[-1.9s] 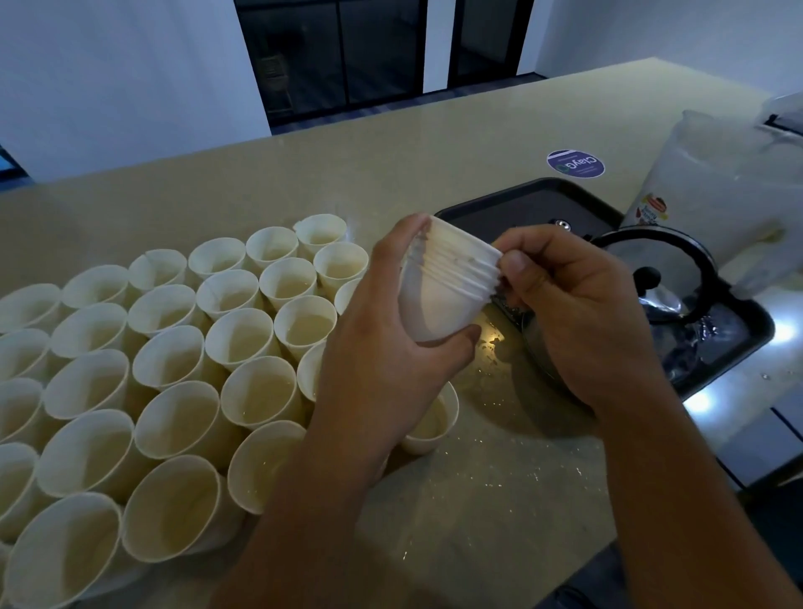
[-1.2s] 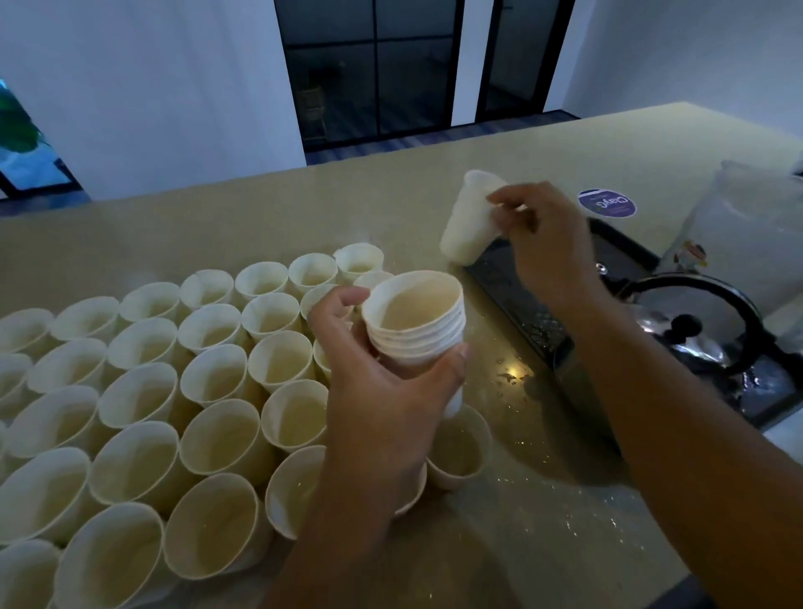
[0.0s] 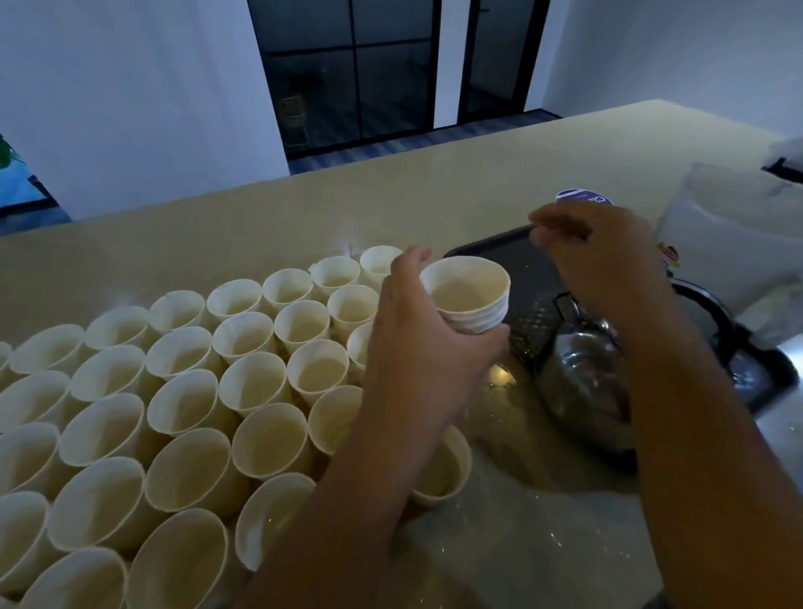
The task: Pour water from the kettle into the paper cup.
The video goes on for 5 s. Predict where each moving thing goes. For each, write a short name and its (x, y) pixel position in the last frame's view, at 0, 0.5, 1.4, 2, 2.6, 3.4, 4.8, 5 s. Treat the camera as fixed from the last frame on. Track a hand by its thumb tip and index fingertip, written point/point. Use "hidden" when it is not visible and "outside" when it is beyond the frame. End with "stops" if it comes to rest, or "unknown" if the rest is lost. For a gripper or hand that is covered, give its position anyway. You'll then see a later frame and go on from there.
stack of white paper cups: (465, 301) (516, 378) (504, 384) stops
steel kettle with black handle: (615, 370) (664, 382) (578, 257) (472, 231) (459, 222) (466, 221) (575, 294) (585, 301)
left hand: (512, 332)/(439, 241) (528, 401)/(520, 339) (414, 205)/(445, 192) (371, 220)/(408, 200) (366, 224)/(389, 197) (371, 226)/(390, 173) (498, 269)/(514, 217) (509, 274)/(526, 219)
right hand: (535, 231)/(528, 212) (662, 294)/(672, 292) (555, 173)/(549, 170) (435, 172)/(430, 171) (409, 174)/(405, 170) (417, 170)/(412, 166) (575, 209)/(572, 212) (590, 220)/(586, 222)

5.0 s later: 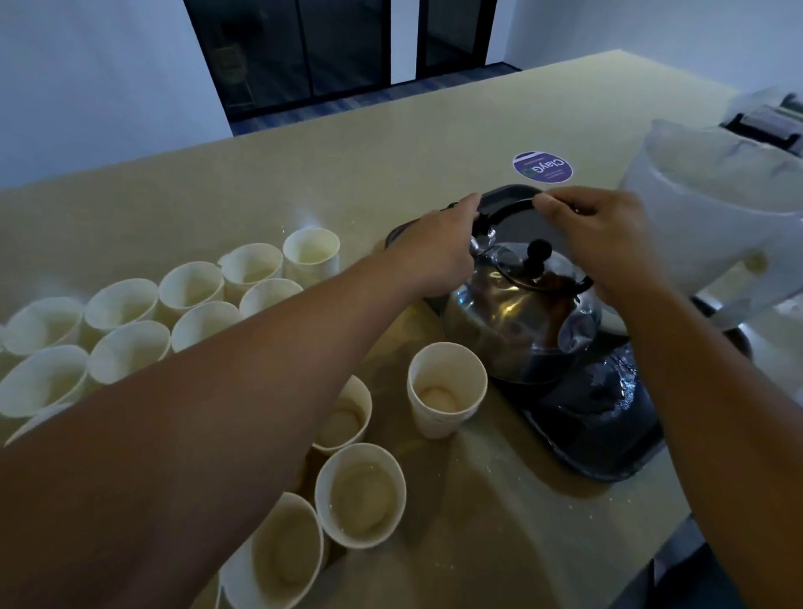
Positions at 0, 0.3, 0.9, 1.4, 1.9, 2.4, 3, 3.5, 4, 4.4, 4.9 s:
stack of white paper cups: (445, 389) (445, 389) (437, 392) (414, 292) (364, 339) (366, 350) (361, 385) (349, 407) (313, 526) (311, 523) (278, 515)
white paper cup: hidden hidden hidden hidden hidden hidden hidden (381, 291) (369, 280) (331, 290) (326, 308)
steel kettle with black handle: (524, 305) (509, 324) stops
left hand: (450, 259)/(469, 192) (477, 264)/(499, 205) (391, 321)/(441, 292) (472, 336)/(383, 195) (427, 397)/(328, 250) (412, 428)/(324, 290) (439, 425)/(336, 333) (415, 449)/(298, 352) outside/(247, 484) (431, 586)/(233, 478) (408, 583)/(218, 451)
right hand: (539, 192)/(533, 195) (542, 218)/(552, 186) (446, 416)/(438, 398) (438, 305)/(434, 293) (430, 335)/(397, 327) (420, 334)/(399, 344) (372, 370)/(348, 353) (442, 212)/(424, 220) (375, 242)/(374, 236) (341, 297)/(346, 299) (329, 258)/(326, 254)

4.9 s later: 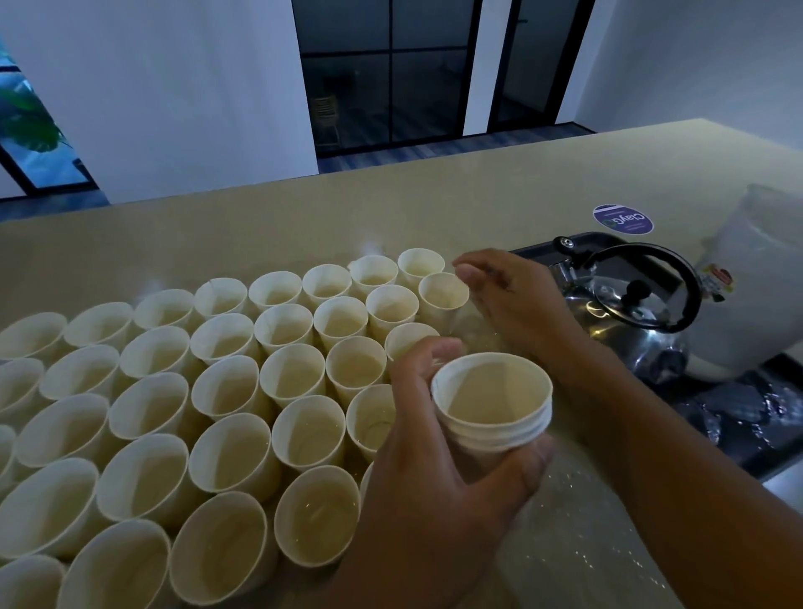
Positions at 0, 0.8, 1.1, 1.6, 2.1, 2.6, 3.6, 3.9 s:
stack of white paper cups: (491, 412) (582, 389) (569, 409) (550, 408) stops
steel kettle with black handle: (624, 324) (637, 331) (634, 333) (614, 313) (579, 287) (571, 288) (580, 289) (578, 283)
left hand: (582, 473)/(477, 353) (591, 419)/(597, 334) (576, 435)/(580, 363) (504, 295)/(516, 276) (441, 265)/(466, 231) (433, 274)/(461, 242) (442, 272)/(474, 232) (497, 261)/(505, 206)
right hand: (461, 269)/(454, 267) (653, 260)/(665, 253) (638, 254)/(640, 257) (561, 215)/(555, 199) (499, 201)/(491, 187) (484, 208)/(474, 196) (504, 201)/(495, 189) (556, 178)/(551, 166)

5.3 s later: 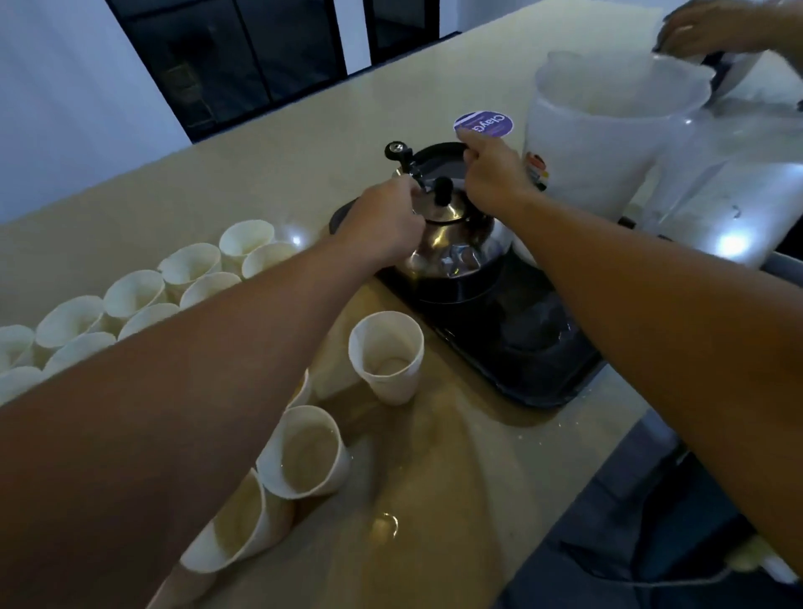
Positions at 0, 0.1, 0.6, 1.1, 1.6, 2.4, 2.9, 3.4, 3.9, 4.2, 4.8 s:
steel kettle lid with black knob: (443, 201) (443, 201) (446, 202) (445, 191) (406, 148) (392, 159) hidden hidden hidden hidden hidden
translucent plastic pitcher: (605, 138) (605, 138) (605, 138) (605, 138) (605, 138) (587, 124) hidden hidden hidden hidden hidden
left hand: (415, 212)/(418, 188) (419, 196)/(418, 175) (457, 180)/(434, 174) (455, 170)/(427, 167) (396, 126)/(381, 147) (377, 141)/(363, 161) unknown
right hand: (477, 162)/(463, 133) (477, 167)/(462, 146) (481, 165)/(462, 154) (471, 176)/(468, 150) (623, 151)/(647, 130) (675, 46)/(713, 40) unknown

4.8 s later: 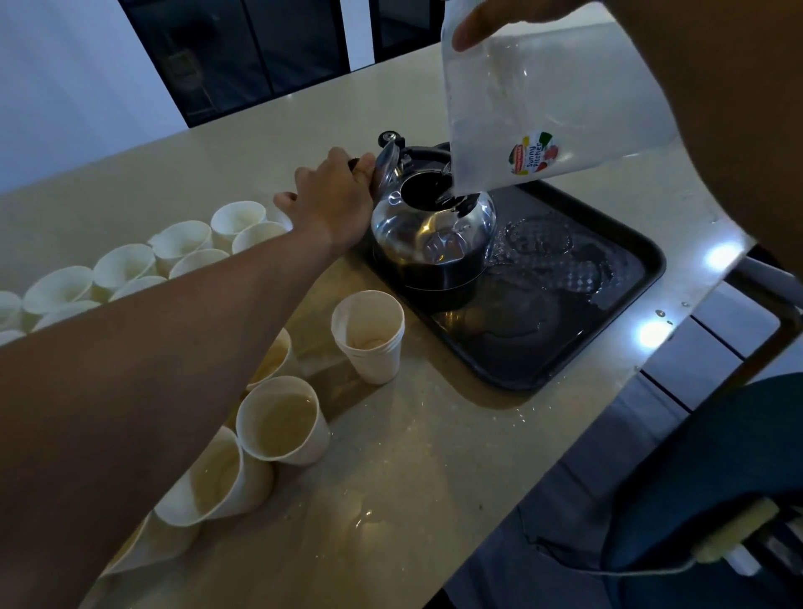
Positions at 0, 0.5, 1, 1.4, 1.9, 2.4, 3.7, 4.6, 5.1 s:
stack of white paper cups: (370, 335) (370, 335) (370, 335) (370, 335) (370, 335) (370, 335) (370, 335) (358, 331) (269, 256)
steel kettle with black handle: (433, 225) (433, 225) (433, 225) (433, 225) (433, 225) (421, 227) (427, 229) (366, 191) (366, 191)
steel kettle lid with black knob: hidden hidden hidden (423, 184) (447, 180) (441, 189) (449, 189) (427, 188) (427, 188)

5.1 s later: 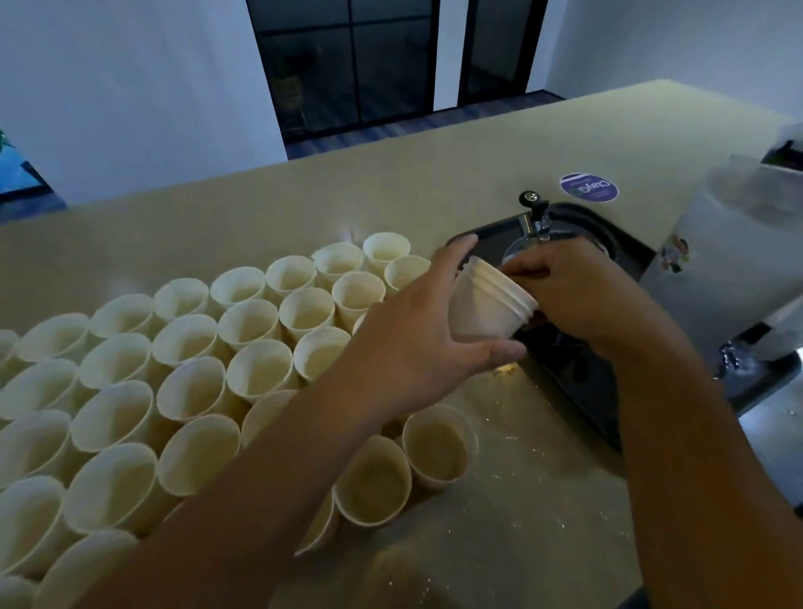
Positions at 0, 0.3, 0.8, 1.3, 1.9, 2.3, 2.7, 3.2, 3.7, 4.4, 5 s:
stack of white paper cups: (489, 304) (425, 293) (406, 303) (338, 307) (352, 311) (396, 323) (498, 324) (599, 399) (592, 415) stops
white paper cup: hidden hidden (396, 266) (457, 298) (427, 320) (442, 320) stops
steel kettle with black handle: (558, 241) (558, 241) (558, 241) (558, 241) (558, 241) (558, 241) (556, 274) (568, 276) (574, 272) (566, 294) (564, 295)
left hand: (530, 348)/(478, 230) (463, 320)/(407, 248) (450, 324)/(393, 266) (393, 316)/(307, 248) (404, 328)/(318, 254) (446, 346)/(385, 274) (557, 349)/(488, 271) (592, 433)/(592, 350) (543, 371)/(557, 308) (436, 256)/(452, 243) (437, 279)/(447, 267)
right hand: (497, 280)/(487, 284) (468, 260)/(445, 267) (445, 270)/(435, 270) (482, 284)/(471, 276) (449, 339)/(437, 326) (583, 251)/(597, 235) (592, 228)/(610, 221) (591, 193)/(584, 204) (570, 180)/(582, 183) (511, 182)/(532, 206) (484, 194)/(510, 212)

